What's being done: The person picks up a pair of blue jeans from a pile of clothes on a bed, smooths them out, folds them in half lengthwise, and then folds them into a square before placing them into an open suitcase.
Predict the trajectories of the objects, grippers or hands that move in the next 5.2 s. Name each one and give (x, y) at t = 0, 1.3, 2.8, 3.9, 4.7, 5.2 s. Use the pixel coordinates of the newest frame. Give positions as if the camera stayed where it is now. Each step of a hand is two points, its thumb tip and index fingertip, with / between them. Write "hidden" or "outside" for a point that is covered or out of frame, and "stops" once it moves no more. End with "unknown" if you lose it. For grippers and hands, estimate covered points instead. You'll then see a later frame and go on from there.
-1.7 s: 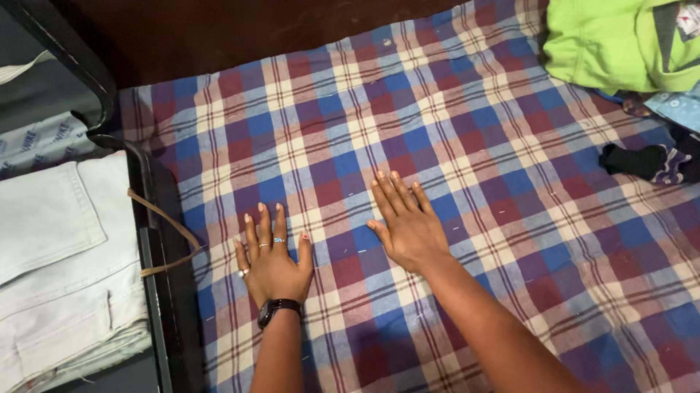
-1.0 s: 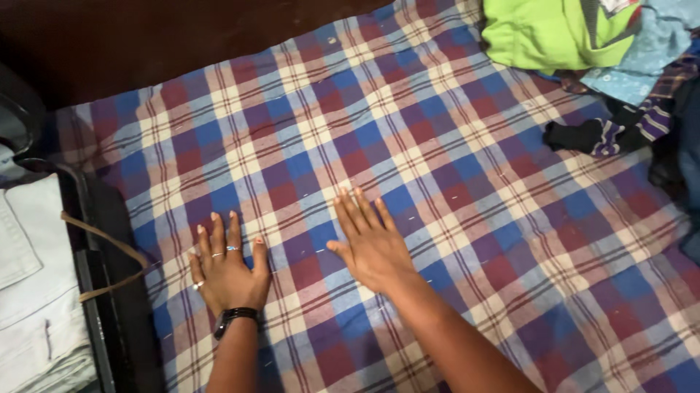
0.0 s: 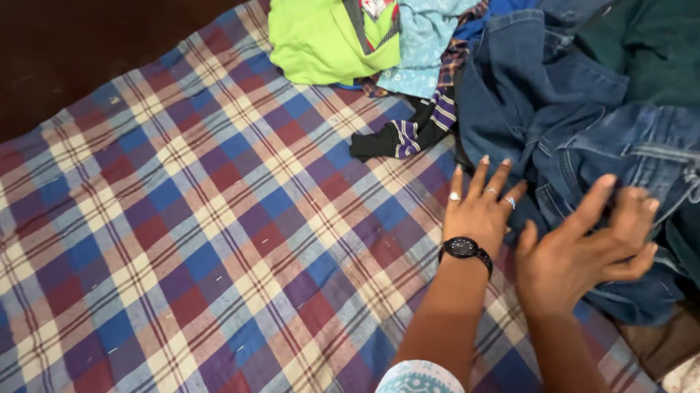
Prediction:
blue jeans with faded thighs: (623, 169) (412, 274) (206, 351) (223, 387) outside outside
left hand: (506, 220)/(524, 182) (179, 213)/(152, 197) (13, 389)/outside outside outside outside
right hand: (531, 216)/(608, 186) (351, 236)/(383, 197) (140, 204)/(182, 177) outside/(184, 386) outside outside

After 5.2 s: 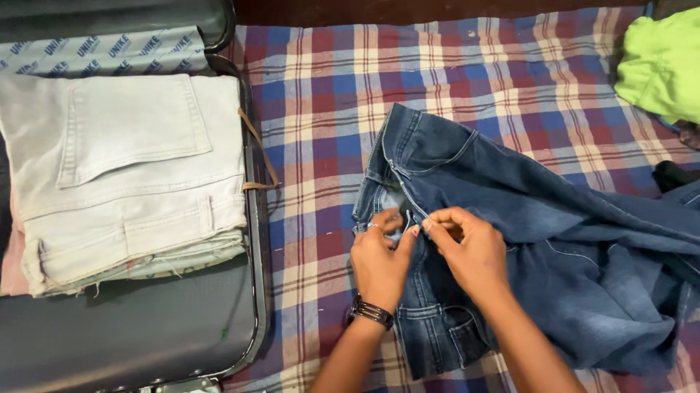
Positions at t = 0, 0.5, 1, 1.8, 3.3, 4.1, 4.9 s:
blue jeans with faded thighs: (536, 251) (530, 248) (530, 241) (540, 247) (538, 234) (539, 241) (534, 234)
left hand: (415, 230)/(395, 207) (419, 232)/(409, 237) (377, 212)/(371, 212) (394, 215)/(372, 214) (397, 244)/(343, 236) (406, 241)/(397, 223) (432, 238)/(421, 237)
right hand: (428, 220)/(431, 219) (435, 222)/(429, 230) (413, 175)/(424, 178) (411, 248)/(419, 243) (486, 243)/(496, 228) (459, 245)/(472, 222) (444, 238)/(456, 207)

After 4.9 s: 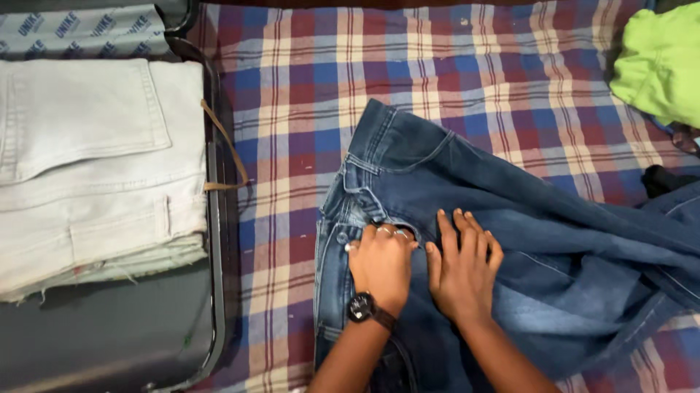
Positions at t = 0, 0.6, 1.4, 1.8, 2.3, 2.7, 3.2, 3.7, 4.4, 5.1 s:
blue jeans with faded thighs: (525, 246) (520, 254) (526, 260) (521, 255) (498, 256) (492, 255) (493, 256) (494, 254) (495, 257) (500, 257)
left hand: (416, 243)/(405, 242) (411, 241)/(399, 235) (385, 223)/(374, 221) (381, 246)/(366, 229) (369, 238)/(364, 216) (372, 241)/(365, 217) (385, 220)/(358, 194) (393, 241)/(388, 226) (393, 246)/(398, 236) (387, 234)/(387, 225)
right hand: (429, 245)/(444, 211) (426, 242)/(439, 212) (419, 247)/(439, 209) (419, 244)/(439, 209) (396, 237)/(400, 231) (393, 228)/(404, 231) (403, 241)/(403, 242) (410, 235)/(398, 230) (411, 241)/(416, 231) (395, 245)/(406, 219)

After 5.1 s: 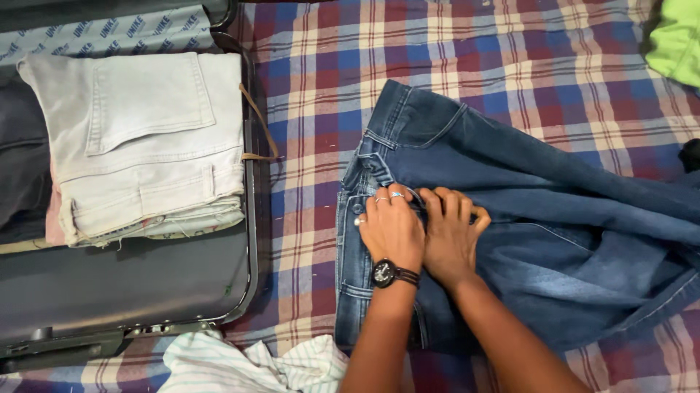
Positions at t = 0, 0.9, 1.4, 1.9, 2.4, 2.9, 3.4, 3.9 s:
blue jeans with faded thighs: (514, 224) (518, 226) (526, 224) (526, 221) (512, 210) (528, 216) (528, 211) (533, 213)
left hand: (405, 204)/(404, 196) (398, 207)/(390, 199) (382, 204)/(381, 200) (374, 214)/(352, 190) (371, 210)/(353, 201) (369, 201)/(355, 190) (364, 191)/(352, 186) (372, 208)/(364, 190)
right hand: (413, 216)/(423, 191) (411, 217)/(417, 193) (413, 214)/(421, 193) (415, 214)/(421, 194) (371, 175)/(378, 166) (374, 189)/(383, 183) (368, 189)/(384, 185) (380, 196)/(391, 192)

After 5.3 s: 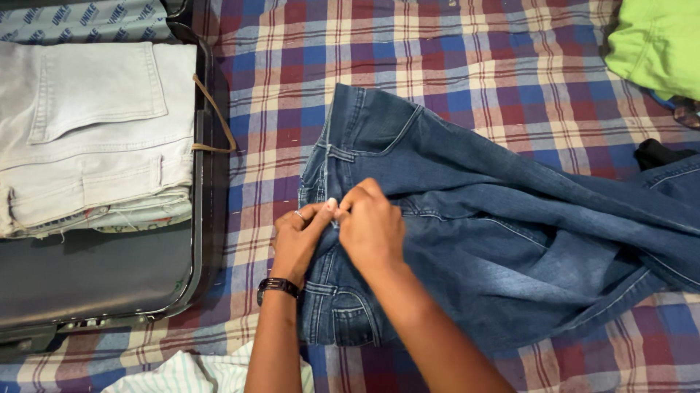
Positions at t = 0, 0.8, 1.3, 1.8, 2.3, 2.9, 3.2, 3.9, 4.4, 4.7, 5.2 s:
blue jeans with faded thighs: (487, 224) (485, 226) (485, 226) (470, 227) (484, 187) (323, 150) (349, 171) (392, 164) (412, 180) (422, 182) (423, 139)
left hand: (330, 206)/(331, 210) (330, 207)/(326, 211) (325, 210)/(295, 200) (312, 233)/(294, 217) (284, 185)/(267, 173) (168, 165)/(127, 119) (209, 143)/(176, 97) (499, 166)/(510, 111) (477, 182)/(480, 140) (475, 183)/(484, 143) (472, 61)/(492, 10)
right hand: (337, 210)/(348, 213) (334, 217)/(347, 214) (361, 187)/(362, 184) (363, 142)/(392, 116) outside (184, 136)/(177, 83) (244, 152)/(241, 98) (559, 196)/(529, 143) (621, 200)/(607, 180) (618, 182)/(615, 172) (646, 50)/(649, 33)

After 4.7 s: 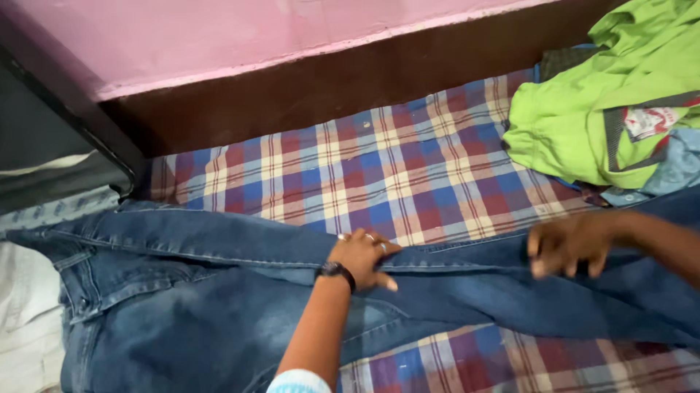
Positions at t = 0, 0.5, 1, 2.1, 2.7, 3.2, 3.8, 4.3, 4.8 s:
blue jeans with faded thighs: (350, 289) (328, 261) (330, 257) (327, 290) (368, 290) (401, 279) (390, 271) (394, 264) (410, 255)
left hand: (393, 288)/(400, 245) (366, 179)/(368, 139) (384, 269)/(362, 234) (436, 363)/(437, 311) (423, 327)/(430, 295) (404, 258)/(399, 232) (396, 203)/(398, 178) (415, 219)/(417, 188) (394, 151)/(390, 131)
right hand: (544, 261)/(543, 248) (514, 148)/(512, 133) (488, 258)/(476, 229) (669, 298)/(622, 275) (666, 334)/(629, 308) (591, 237)/(599, 211) (641, 155)/(684, 120) (650, 174)/(699, 135) outside

